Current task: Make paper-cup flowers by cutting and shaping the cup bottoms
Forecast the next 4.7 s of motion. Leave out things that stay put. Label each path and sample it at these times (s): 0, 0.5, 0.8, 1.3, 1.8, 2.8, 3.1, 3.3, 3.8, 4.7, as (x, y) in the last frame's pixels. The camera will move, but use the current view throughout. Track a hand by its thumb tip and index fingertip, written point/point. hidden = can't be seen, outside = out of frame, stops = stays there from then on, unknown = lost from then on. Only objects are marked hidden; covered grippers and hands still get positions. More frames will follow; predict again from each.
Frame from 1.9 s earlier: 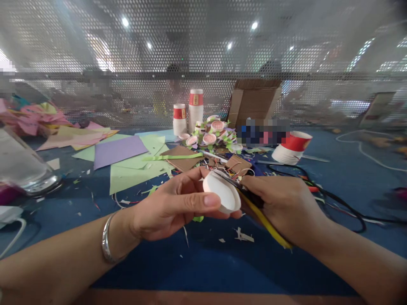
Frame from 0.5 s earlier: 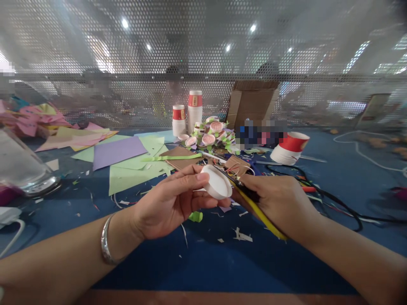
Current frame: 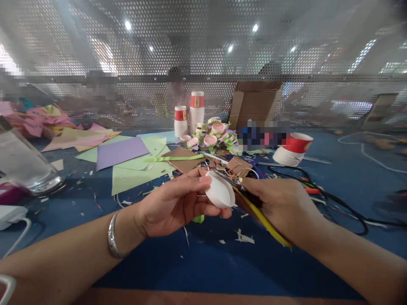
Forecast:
scissors with red and yellow handles: (251, 201) (249, 202) (247, 201) (254, 184) (246, 201) (249, 216) (252, 215) (252, 217) (250, 224) (250, 224)
white paper cup bottom: (219, 190) (219, 192) (218, 190) (188, 167) (171, 187) stops
white paper cup bottom: hidden hidden hidden (197, 188) (197, 188) (187, 160) (184, 161) (183, 160) (184, 161) (180, 165)
left hand: (213, 182)/(218, 186) (214, 184)/(220, 186) (213, 181)/(219, 190) (190, 164)/(198, 156) (181, 179)/(183, 184) (179, 158)/(176, 160) (182, 161)/(182, 154) (184, 160)/(184, 156) (185, 158)/(183, 159) (187, 164)/(180, 162)
right hand: (235, 192)/(250, 204) (235, 193)/(248, 204) (232, 193)/(246, 204) (231, 180)/(231, 168) (228, 200)/(244, 202) (241, 218)/(236, 209) (251, 216)/(240, 211) (251, 218)/(240, 212) (238, 193)/(237, 192) (238, 174)/(240, 178)

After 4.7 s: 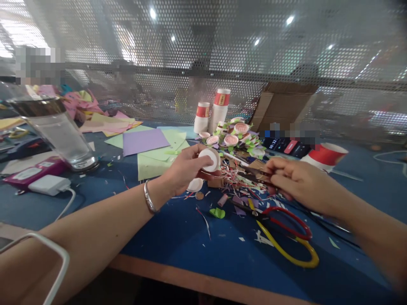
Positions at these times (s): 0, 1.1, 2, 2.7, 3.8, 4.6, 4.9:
white paper cup bottom: (209, 160) (221, 159) (225, 166) (227, 170) (228, 170) (224, 166) (229, 170)
small metal snips: (258, 172) hidden (248, 172) (248, 172) (247, 177) (248, 174) (253, 174)
left hand: (214, 161)/(208, 157) (230, 176)/(225, 151) (226, 179)/(231, 158) (225, 182)/(233, 162) (227, 179)/(235, 162) (232, 179)/(223, 156) (233, 184)/(228, 161)

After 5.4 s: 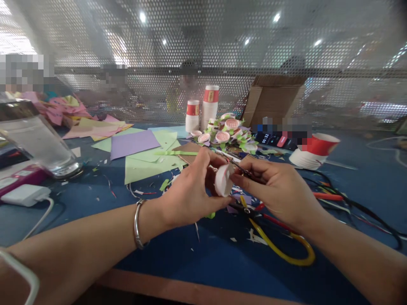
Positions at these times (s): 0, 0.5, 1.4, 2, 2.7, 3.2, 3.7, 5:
white paper cup bottom: (223, 180) (217, 182) (220, 178) (219, 176) (220, 179) (217, 175) (217, 172) (213, 169)
small metal snips: (243, 171) (239, 175) (240, 162) (242, 172) (243, 173) (242, 164) (240, 165) (234, 169)
left hand: (234, 201)/(223, 171) (224, 186)/(226, 183) (233, 176)/(218, 176) (231, 173)/(213, 173) (234, 178)/(214, 176) (229, 173)/(214, 171) (229, 172)/(220, 157) (223, 177)/(211, 156)
right hand: (228, 175)/(231, 180) (231, 180)/(230, 182) (241, 165)/(236, 177) (233, 177)/(236, 181) (236, 179)/(244, 188) (239, 164)/(248, 180) (240, 162)/(241, 178) (230, 171)/(236, 181)

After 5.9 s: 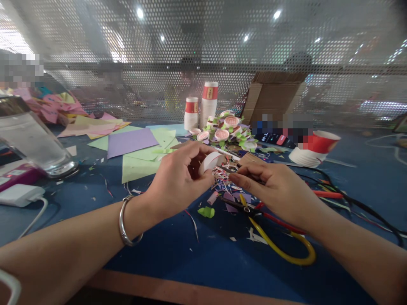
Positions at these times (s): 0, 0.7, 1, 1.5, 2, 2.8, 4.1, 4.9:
white paper cup bottom: (212, 164) (211, 165) (205, 160) (203, 159) (202, 187) (214, 187) (220, 168) (213, 163)
small metal snips: (233, 171) (232, 172) (233, 171) (232, 171) (236, 173) (238, 172) (242, 160) (232, 175)
left hand: (210, 174)/(218, 158) (211, 176)/(218, 158) (209, 172)/(212, 152) (208, 169)/(207, 149) (206, 176)/(200, 176) (226, 179)/(215, 160) (229, 189)/(229, 159) (217, 177)/(225, 151)
right hand: (227, 174)/(240, 190) (227, 175)/(239, 191) (228, 172)/(246, 189) (228, 173)/(245, 188) (228, 175)/(245, 187) (224, 176)/(235, 187) (239, 167)/(241, 183) (229, 175)/(250, 200)

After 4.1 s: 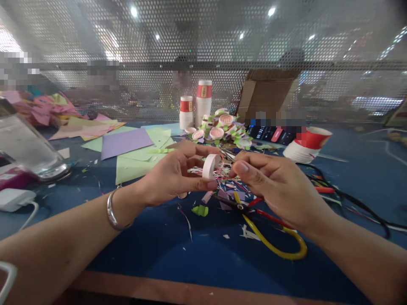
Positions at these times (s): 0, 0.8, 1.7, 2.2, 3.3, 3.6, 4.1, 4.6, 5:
white paper cup bottom: (211, 167) (205, 162) (205, 165) (204, 164) (205, 164) (214, 178) (216, 180) stops
small metal snips: (231, 158) (223, 173) (224, 171) (222, 175) (227, 171) (238, 163) stops
left hand: (220, 187)/(220, 157) (209, 176)/(216, 150) (215, 183)/(215, 154) (214, 181)/(210, 152) (217, 178)/(215, 160) (220, 175)/(222, 184) (222, 174)/(227, 187) (219, 175)/(225, 186) (219, 175)/(223, 189)
right hand: (228, 166)/(232, 181) (220, 173)/(241, 197) (223, 172)/(249, 195) (220, 176)/(243, 198) (222, 175)/(246, 193) (222, 174)/(235, 180) (220, 173)/(231, 179) stops

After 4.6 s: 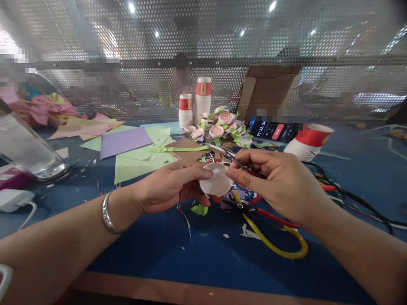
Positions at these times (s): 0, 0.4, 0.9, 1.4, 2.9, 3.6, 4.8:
white paper cup bottom: (216, 180) (215, 181) (219, 191) (216, 179) (203, 170) (197, 175) (204, 180)
small metal snips: (237, 161) (236, 161) (234, 164) (231, 156) (232, 168) (228, 174) (232, 162)
left hand: (218, 173)/(224, 185) (219, 174)/(223, 188) (230, 179)/(232, 197) (215, 167)/(227, 177) (209, 174)/(213, 171) (212, 172)/(208, 176) (218, 174)/(216, 184)
right hand: (221, 172)/(230, 177) (219, 172)/(228, 178) (220, 174)/(229, 180) (229, 163)/(231, 175) (229, 172)/(233, 181) (224, 178)/(227, 189) (223, 172)/(229, 180)

